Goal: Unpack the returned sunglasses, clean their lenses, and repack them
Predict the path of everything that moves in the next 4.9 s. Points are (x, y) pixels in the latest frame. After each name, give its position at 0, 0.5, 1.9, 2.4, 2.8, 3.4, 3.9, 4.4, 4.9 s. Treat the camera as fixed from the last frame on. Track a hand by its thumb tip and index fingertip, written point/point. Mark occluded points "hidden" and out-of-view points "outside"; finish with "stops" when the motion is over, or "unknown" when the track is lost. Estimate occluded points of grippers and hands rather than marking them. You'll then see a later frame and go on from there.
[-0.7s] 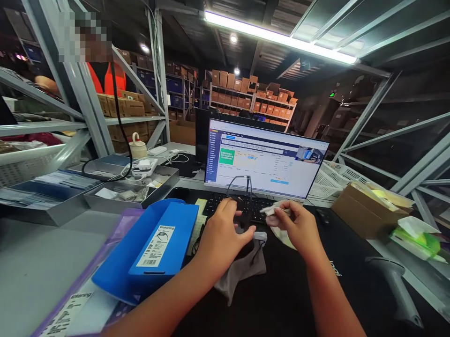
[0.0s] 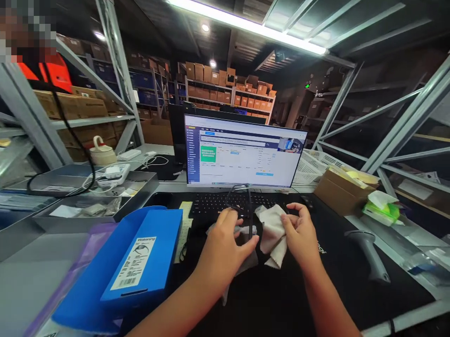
black-framed sunglasses: (245, 220) (264, 231) (260, 223) (275, 223) (278, 236) (279, 237) (279, 233) (281, 234) (285, 239)
light grey cleaning cloth: (273, 234) (280, 243) (283, 251) (291, 265) (283, 267) (284, 269) (281, 268) (280, 266) (285, 254)
left hand: (253, 235)/(247, 218) (267, 249)/(263, 224) (261, 225)/(260, 221) (273, 245)/(269, 235) (278, 255)/(274, 240) (280, 257)/(278, 242) (276, 250)/(277, 240) (276, 252)/(278, 238) (277, 259)/(282, 246)
right hand: (281, 213)/(283, 211) (273, 243)/(268, 238) (283, 259)/(277, 262) (278, 252)/(275, 240) (274, 251)/(273, 246) (278, 253)/(277, 248) (275, 247)/(273, 243) (275, 247)/(274, 242) (278, 255)/(274, 247)

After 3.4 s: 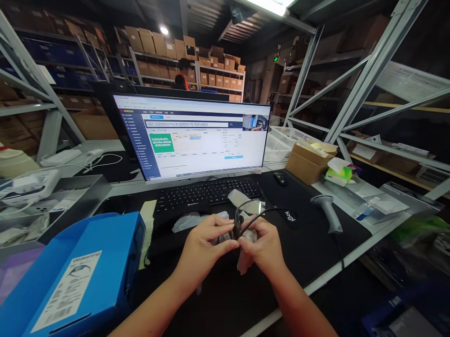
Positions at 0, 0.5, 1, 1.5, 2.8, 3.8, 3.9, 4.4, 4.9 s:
black-framed sunglasses: (240, 222) (241, 217) (242, 218) (245, 223) hidden (218, 212) (217, 212) (202, 199) (195, 203)
light grey cleaning cloth: (246, 251) (244, 251) (243, 249) (246, 237) (304, 227) (264, 212) (264, 213) (208, 207) (221, 199)
right hand: (241, 238)/(240, 233) (238, 232)/(237, 228) (237, 233)/(238, 227) (238, 241)/(238, 231) (293, 194)/(290, 196) (268, 190)/(269, 193) (270, 189)/(271, 193) (225, 214)/(218, 219) (226, 200)/(226, 198)

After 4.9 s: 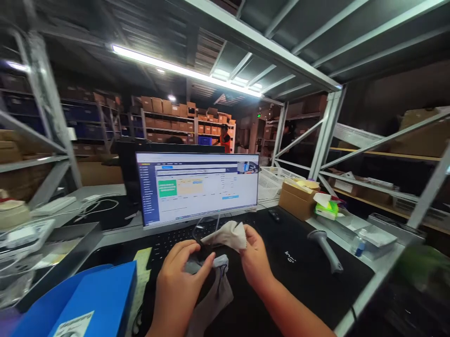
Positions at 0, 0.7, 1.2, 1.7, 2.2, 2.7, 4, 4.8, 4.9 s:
black-framed sunglasses: (205, 242) (204, 239) (211, 237) (213, 243) (210, 246) (210, 242) (217, 279) (223, 269) (225, 268)
light grey cleaning cloth: (229, 235) (209, 237) (208, 243) (216, 230) (212, 238) (208, 240) (223, 276) (238, 273) (245, 270)
left hand: (212, 250)/(203, 248) (203, 249)/(199, 245) (206, 252)/(206, 246) (209, 253)/(212, 245) (207, 254)/(209, 245) (205, 253)/(208, 245) (218, 286)/(231, 278) (224, 285)/(229, 271) (223, 287)/(227, 272)
right hand: (233, 235)/(232, 234) (212, 235)/(216, 241) (210, 250)/(226, 253) (216, 236)/(233, 239) (214, 245)/(230, 247) (210, 250)/(226, 253) (235, 271)/(238, 264) (243, 264)/(252, 248) (247, 262)/(257, 245)

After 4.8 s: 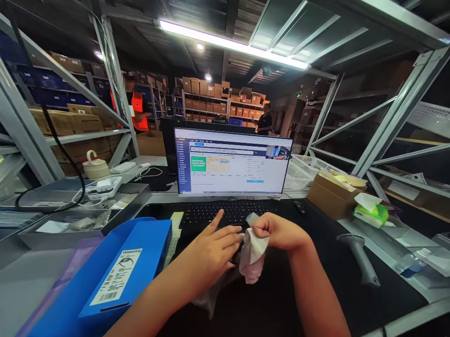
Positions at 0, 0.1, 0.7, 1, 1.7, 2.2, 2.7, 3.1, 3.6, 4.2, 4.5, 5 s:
black-framed sunglasses: (239, 247) (240, 246) (240, 245) (238, 252) (228, 223) (235, 225) (207, 208) (231, 221) (229, 231) (227, 245) stops
light grey cleaning cloth: (253, 255) (260, 254) (260, 254) (247, 253) (234, 215) (241, 208) (241, 210) (236, 217) (238, 231) (241, 251) stops
left hand: (238, 261)/(244, 250) (238, 263)/(242, 251) (236, 263)/(242, 252) (239, 262)/(249, 253) (223, 228)/(226, 221) (232, 234)/(236, 229) (212, 217)/(209, 214) (240, 249)/(230, 217) (236, 244)/(249, 227) (221, 241)/(235, 234) (218, 240)/(231, 230) (224, 240)/(233, 232)
right hand: (259, 248)/(270, 235) (263, 247)/(276, 234) (263, 248)/(273, 236) (256, 250)/(261, 241) (232, 219)/(247, 228) (242, 210)/(257, 216) (241, 208)/(252, 216) (235, 224)/(247, 228) (245, 241)/(238, 248) (249, 248)/(253, 244) (249, 247)/(255, 240) (253, 247)/(255, 239)

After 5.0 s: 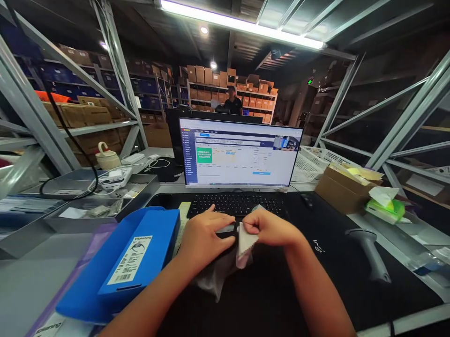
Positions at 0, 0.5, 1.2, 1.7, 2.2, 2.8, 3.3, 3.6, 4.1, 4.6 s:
black-framed sunglasses: (231, 234) (227, 234) (234, 244) (232, 236) (230, 234) (228, 236) (225, 232) (226, 237) (230, 237) (230, 247)
light grey cleaning cloth: (245, 244) (239, 245) (238, 234) (247, 232) (257, 238) (242, 233) (246, 231) (236, 231) (256, 233) (233, 241)
left hand: (229, 231)/(239, 223) (229, 231)/(238, 224) (234, 235)/(242, 231) (225, 232)/(237, 224) (221, 231)/(233, 221) (227, 231)/(234, 223) (219, 230)/(230, 221) (218, 230)/(232, 222) (214, 230)/(229, 219) (229, 233)/(238, 230)
right hand: (258, 239)/(261, 232) (252, 238)/(258, 230) (251, 235)/(255, 232) (250, 237)/(259, 227) (258, 239)/(266, 227) (248, 235)/(259, 227) (249, 237)/(257, 225) (239, 237)/(243, 228) (253, 237)/(264, 224) (242, 237)/(247, 234)

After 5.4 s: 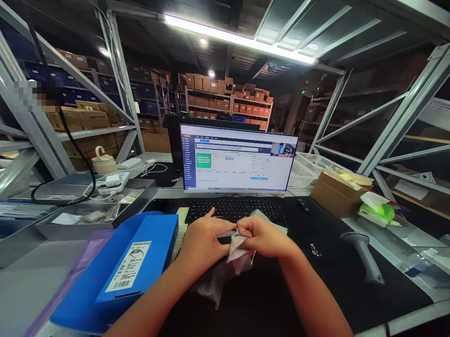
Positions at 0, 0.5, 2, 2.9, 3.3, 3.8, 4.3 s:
black-framed sunglasses: (227, 239) (225, 226) (231, 221) (233, 219) (239, 222) (238, 249) (226, 246)
light grey cleaning cloth: (238, 251) (277, 230) (241, 214) (233, 222) (272, 197) (267, 224) (237, 257)
left hand: (227, 239)/(240, 234) (212, 224)/(220, 211) (225, 226)/(224, 216) (223, 222)/(224, 210) (226, 226)/(233, 213) (224, 242)/(240, 227) (228, 243)/(242, 234)
right hand: (243, 246)/(253, 237) (274, 225)/(291, 217) (245, 216)/(261, 226) (234, 223)/(252, 231) (286, 190)/(294, 203) (272, 223)/(288, 223) (243, 255)/(252, 247)

